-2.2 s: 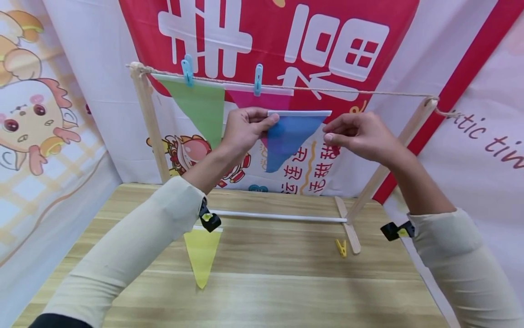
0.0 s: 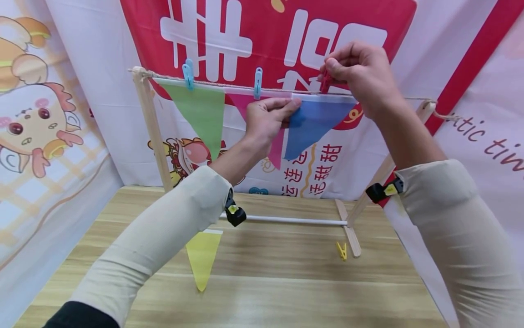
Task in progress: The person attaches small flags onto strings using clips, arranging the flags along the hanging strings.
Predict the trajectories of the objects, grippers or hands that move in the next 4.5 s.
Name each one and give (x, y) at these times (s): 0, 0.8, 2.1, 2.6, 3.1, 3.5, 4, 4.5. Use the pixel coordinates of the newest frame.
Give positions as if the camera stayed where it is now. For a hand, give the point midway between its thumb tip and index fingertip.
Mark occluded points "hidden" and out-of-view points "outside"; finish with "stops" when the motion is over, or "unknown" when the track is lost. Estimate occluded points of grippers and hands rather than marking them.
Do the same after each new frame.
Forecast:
left hand: (293, 98) (293, 96) (292, 96) (288, 100) (281, 106) (276, 114) (272, 119) (266, 124)
right hand: (321, 60) (314, 66) (313, 72) (317, 71) (325, 68) (333, 68) (329, 79) (325, 82)

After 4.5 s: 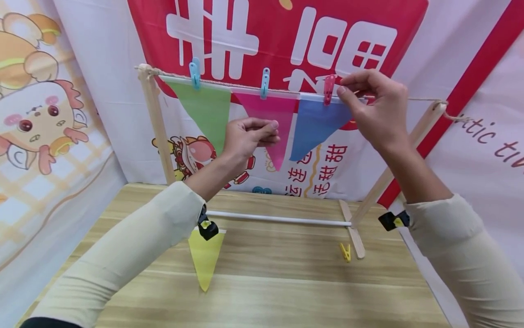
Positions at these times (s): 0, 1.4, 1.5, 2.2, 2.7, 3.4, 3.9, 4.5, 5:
left hand: (272, 123) (249, 135) (247, 138) (234, 157) (227, 174) (219, 183) (220, 185) (217, 189) (215, 193)
right hand: (334, 81) (329, 119) (331, 123) (334, 149) (335, 179) (334, 201) (331, 209) (330, 216) (331, 223)

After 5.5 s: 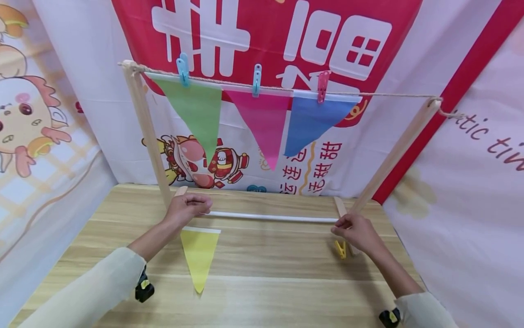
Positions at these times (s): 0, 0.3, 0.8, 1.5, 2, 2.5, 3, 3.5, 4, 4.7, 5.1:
yellow triangular flag: (200, 253) (200, 253) (200, 253) (200, 253) (200, 253) (199, 253) (198, 254) (198, 254) (218, 241) (230, 229) (234, 227)
left hand: (208, 200) (207, 205) (204, 211) (200, 218) (197, 226) (191, 228) (189, 228) (189, 228) (199, 222) (210, 214) (213, 211)
right hand: (329, 229) (332, 233) (336, 238) (333, 241) (333, 243) (328, 243) (326, 244) (326, 241) (324, 241) stops

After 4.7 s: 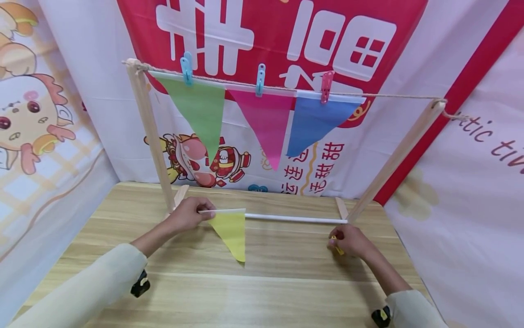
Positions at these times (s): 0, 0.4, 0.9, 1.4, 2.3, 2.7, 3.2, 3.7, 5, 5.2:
yellow triangular flag: (232, 229) (235, 226) (242, 223) (251, 220) (259, 208) (263, 207) (267, 198) (272, 195) (283, 195) (290, 192)
yellow clothespin: (337, 246) (337, 246) (336, 243) (337, 238) (338, 217) (339, 214) (339, 206) (339, 201) (343, 181) (344, 177)
left hand: (211, 213) (214, 210) (219, 207) (228, 203) (237, 189) (241, 186) (247, 179) (250, 175) (262, 168) (267, 164)
right hand: (325, 239) (324, 239) (324, 237) (326, 231) (326, 214) (326, 208) (326, 199) (327, 194) (330, 177) (331, 172)

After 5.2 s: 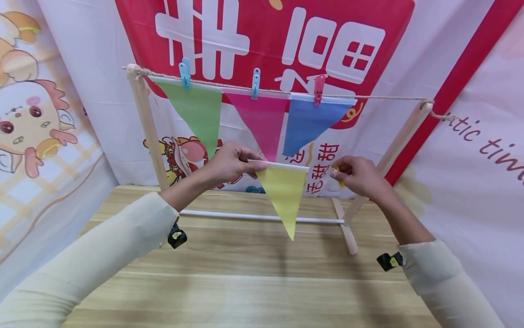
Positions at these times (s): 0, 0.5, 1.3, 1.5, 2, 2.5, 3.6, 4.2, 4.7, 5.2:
yellow triangular flag: (286, 191) (292, 181) (306, 166) (309, 164) (316, 156) (335, 155) (368, 142) (375, 138) (385, 134) (387, 131)
yellow clothespin: (339, 177) (344, 169) (351, 150) (353, 145) (360, 134) (363, 123) (380, 95) (389, 89) (398, 83) (400, 85)
left hand: (264, 165) (270, 156) (281, 140) (284, 138) (292, 131) (310, 129) (341, 115) (347, 111) (359, 106) (359, 103)
right hand: (326, 172) (329, 163) (337, 143) (339, 139) (346, 127) (352, 114) (371, 81) (381, 73) (392, 66) (396, 67)

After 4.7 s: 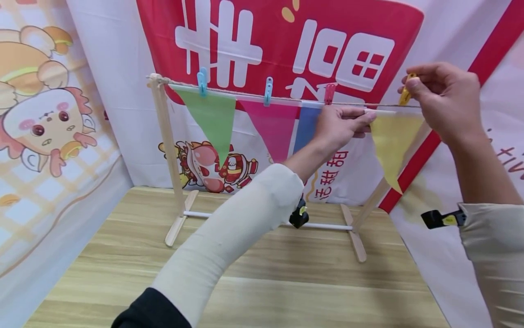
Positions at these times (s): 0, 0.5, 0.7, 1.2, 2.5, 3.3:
yellow clothespin: (407, 91) (409, 93) (410, 94) (405, 98) stops
right hand: (401, 75) (406, 76) (412, 74) (404, 77) (398, 89) (403, 85)

